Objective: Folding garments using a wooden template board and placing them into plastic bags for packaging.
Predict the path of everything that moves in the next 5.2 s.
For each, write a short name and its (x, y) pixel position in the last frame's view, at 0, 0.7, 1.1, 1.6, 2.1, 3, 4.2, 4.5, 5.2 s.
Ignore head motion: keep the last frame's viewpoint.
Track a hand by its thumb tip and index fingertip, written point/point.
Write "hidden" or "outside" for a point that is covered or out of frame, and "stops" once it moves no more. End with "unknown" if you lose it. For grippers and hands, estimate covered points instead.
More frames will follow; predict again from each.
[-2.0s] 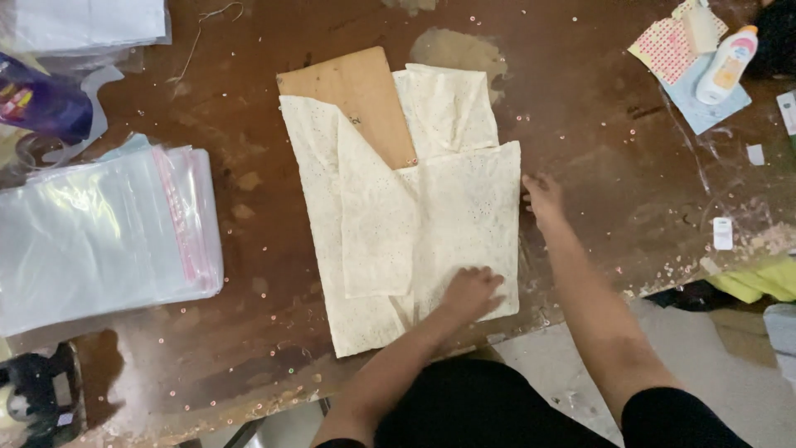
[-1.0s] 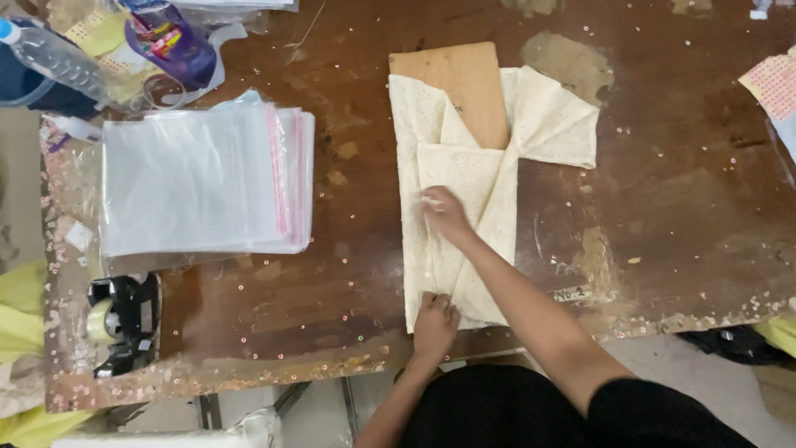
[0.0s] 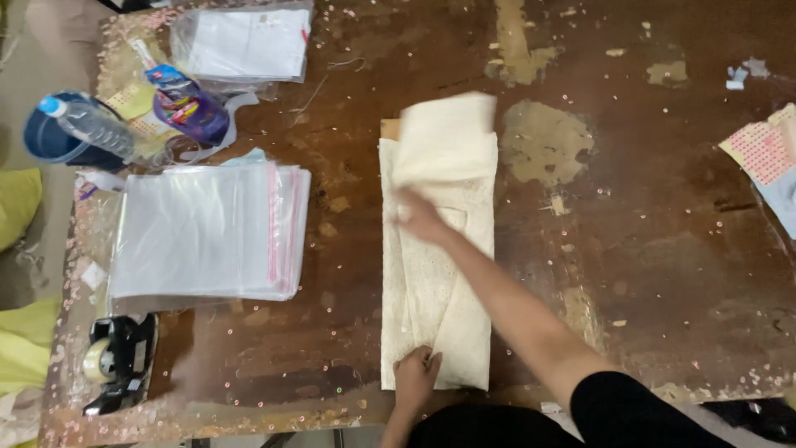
cream lace garment: (438, 249) (427, 275) (433, 278) (421, 261) (393, 259) (403, 257) (420, 272) (413, 218) (413, 194)
left hand: (440, 356)/(435, 357) (417, 372)/(417, 359) (334, 254)/(312, 253) (289, 271)/(285, 273) (278, 287)/(268, 282) (404, 210)/(389, 194) (363, 328)/(385, 316) (369, 240)/(365, 239) (361, 203)/(358, 207)
right hand: (397, 219)/(396, 189) (437, 376)/(442, 347) (439, 385)/(441, 357) (463, 233)/(478, 208) (390, 257)/(392, 233) (391, 259)/(400, 243) (467, 322)/(453, 310) (462, 227)/(468, 229) (457, 197)/(463, 208)

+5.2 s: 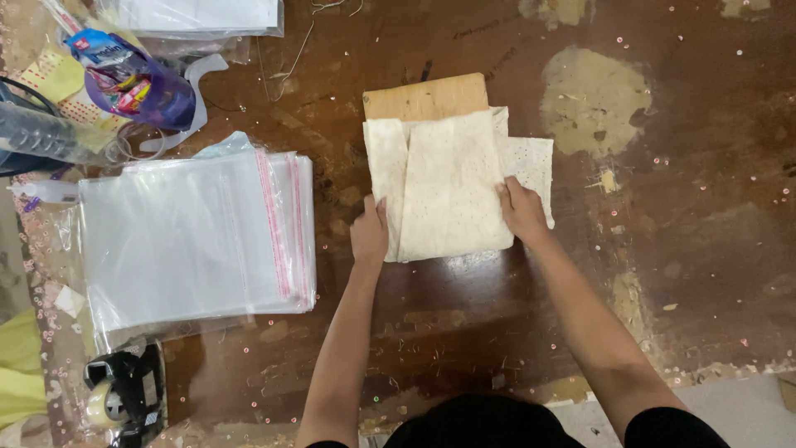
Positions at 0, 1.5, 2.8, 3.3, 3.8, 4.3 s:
cream lace garment: (444, 187) (466, 300) (459, 288) (457, 292) (466, 282) (474, 273)
wooden template board: (425, 100) (489, 381) (479, 362) stops
left hand: (383, 204)/(377, 206) (402, 357)/(395, 342) (400, 299)/(380, 286) (430, 283)/(418, 264) (509, 213)/(515, 202) (524, 208)/(534, 206)
right hand: (499, 187)/(504, 197) (598, 313)/(604, 310) (498, 258)/(510, 247) (538, 231)/(555, 224) (547, 230)/(545, 226) (561, 231)/(566, 225)

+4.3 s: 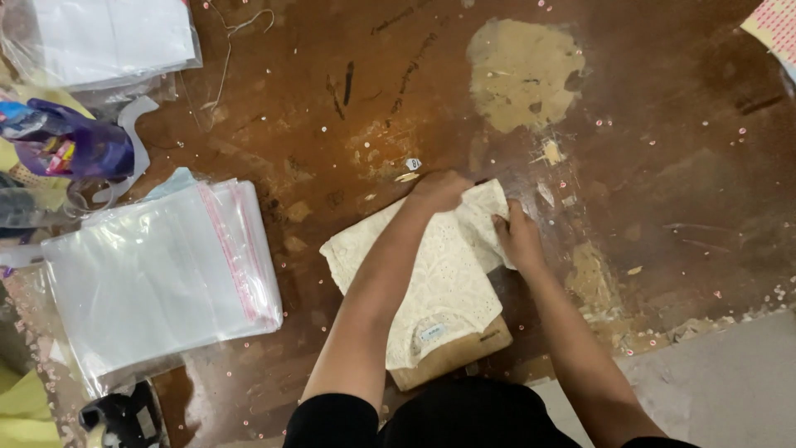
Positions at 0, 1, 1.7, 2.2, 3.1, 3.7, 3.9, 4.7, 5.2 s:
cream lace garment: (420, 274) (404, 294) (400, 308) (406, 316) (433, 336) (424, 341) (407, 319) (404, 295) (406, 290)
wooden template board: (454, 356) (454, 356) (475, 345) (603, 315) (545, 188) stops
left hand: (459, 201)/(471, 197) (432, 299)/(436, 273) (422, 318)/(426, 288) (434, 336)/(435, 304) (401, 373)/(376, 352) (449, 411)/(452, 375) (325, 344)/(324, 335) (226, 320)/(215, 314) (213, 329)/(206, 321)
right hand: (498, 219)/(504, 211) (442, 346)/(437, 325) (491, 388)/(487, 392) (614, 401)/(618, 391) (472, 327)/(477, 292) (422, 348)/(429, 323) (400, 334)/(417, 299) (401, 306)/(414, 275) (403, 304)/(416, 271)

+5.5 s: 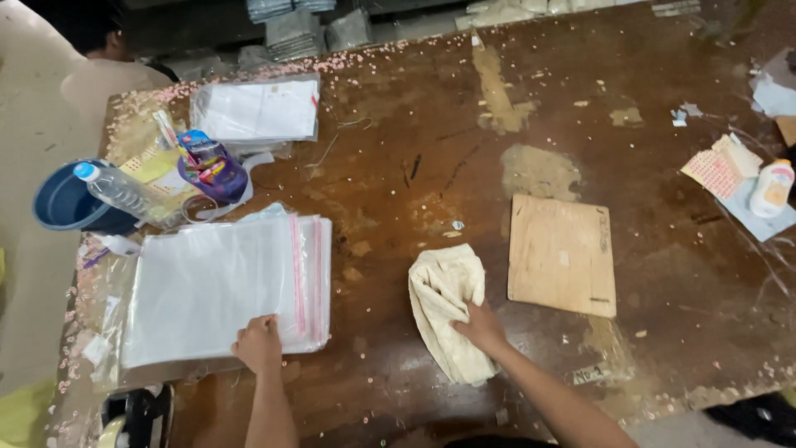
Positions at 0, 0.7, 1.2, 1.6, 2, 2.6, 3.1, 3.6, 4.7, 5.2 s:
cream lace garment: (451, 311) (539, 357) (553, 370) (530, 395) (526, 392) (523, 355) (512, 375) (514, 369) (480, 334) (465, 332)
clear plastic bag: (214, 292) (437, 338) (457, 320) (463, 316) (471, 318) (477, 284) (470, 330) (463, 318) (489, 336) (467, 336)
left hand: (269, 322)/(274, 320) (494, 401)/(488, 387) (503, 323)/(510, 313) (499, 343)/(507, 334) (479, 328)/(492, 320) (487, 340)/(498, 318) (481, 400)/(476, 386) (512, 362)/(514, 349) (459, 375)/(462, 372) (456, 374)/(431, 375)
right hand: (450, 321)/(461, 298) (543, 370)/(556, 352) (565, 396)/(570, 371) (546, 416)/(540, 389) (540, 415)/(532, 389) (538, 368)/(533, 369) (526, 403)/(530, 389) (528, 392)/(526, 370) (489, 361)/(498, 335) (471, 414)/(461, 377)

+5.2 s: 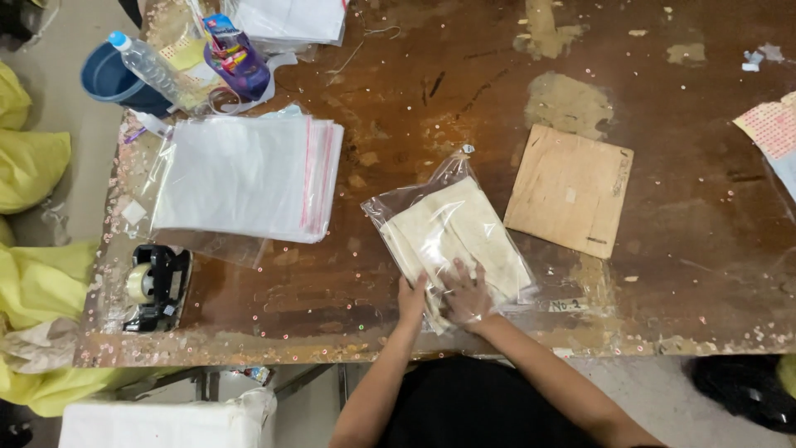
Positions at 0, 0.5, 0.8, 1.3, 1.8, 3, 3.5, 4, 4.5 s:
cream lace garment: (454, 246) (470, 234) (480, 239) (470, 215) (463, 213) stops
clear plastic bag: (448, 240) (467, 225) (476, 228) (473, 221) (468, 218) (462, 221) (460, 223) (456, 228) (457, 236)
left hand: (428, 268)/(409, 272) (482, 238)/(467, 218) (502, 291)/(507, 263) (491, 286)/(499, 275) (427, 285)/(415, 270) (408, 280)/(411, 286) (402, 282)/(407, 288) (396, 278)/(401, 286) (397, 303)/(403, 298)
right hand: (438, 308)/(435, 276) (473, 281)/(475, 261) (497, 288)/(475, 280) (479, 268)/(465, 265) (445, 289)/(444, 283) (437, 320)/(436, 314) (410, 299)/(406, 294) outside (526, 316)/(515, 301)

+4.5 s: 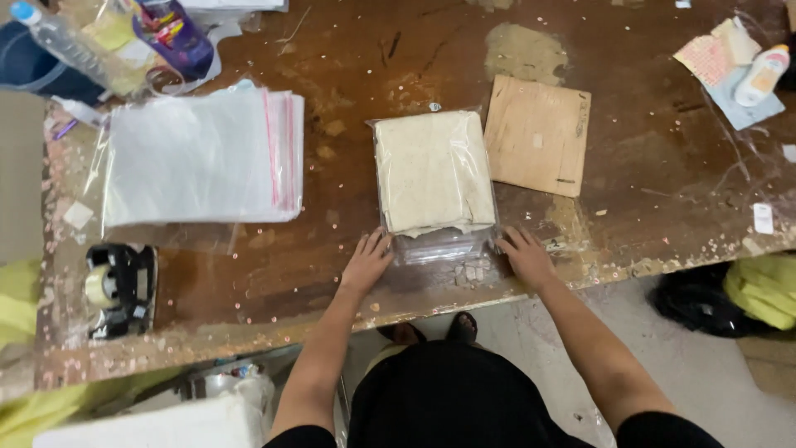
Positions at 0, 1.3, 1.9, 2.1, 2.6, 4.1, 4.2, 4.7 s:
cream lace garment: (433, 172) (430, 195) (429, 198) (426, 198) (423, 185) (406, 111) (428, 47) outside
clear plastic bag: (435, 184) (435, 196) (429, 195) (425, 193) (418, 173) (405, 106) (428, 44) outside
left hand: (385, 260)/(390, 254) (393, 234)/(386, 240) (447, 229)/(446, 211) (421, 203)/(413, 181) (421, 189)/(416, 168) (414, 152)/(412, 134) (412, 142)/(409, 125) (441, 208)/(442, 187)
right hand: (511, 253)/(499, 241) (467, 266)/(474, 234) (445, 256)/(443, 268) (450, 209)/(450, 197) (431, 185)/(435, 166) (417, 179)/(399, 167) (432, 114)/(422, 100) (451, 218)/(450, 195)

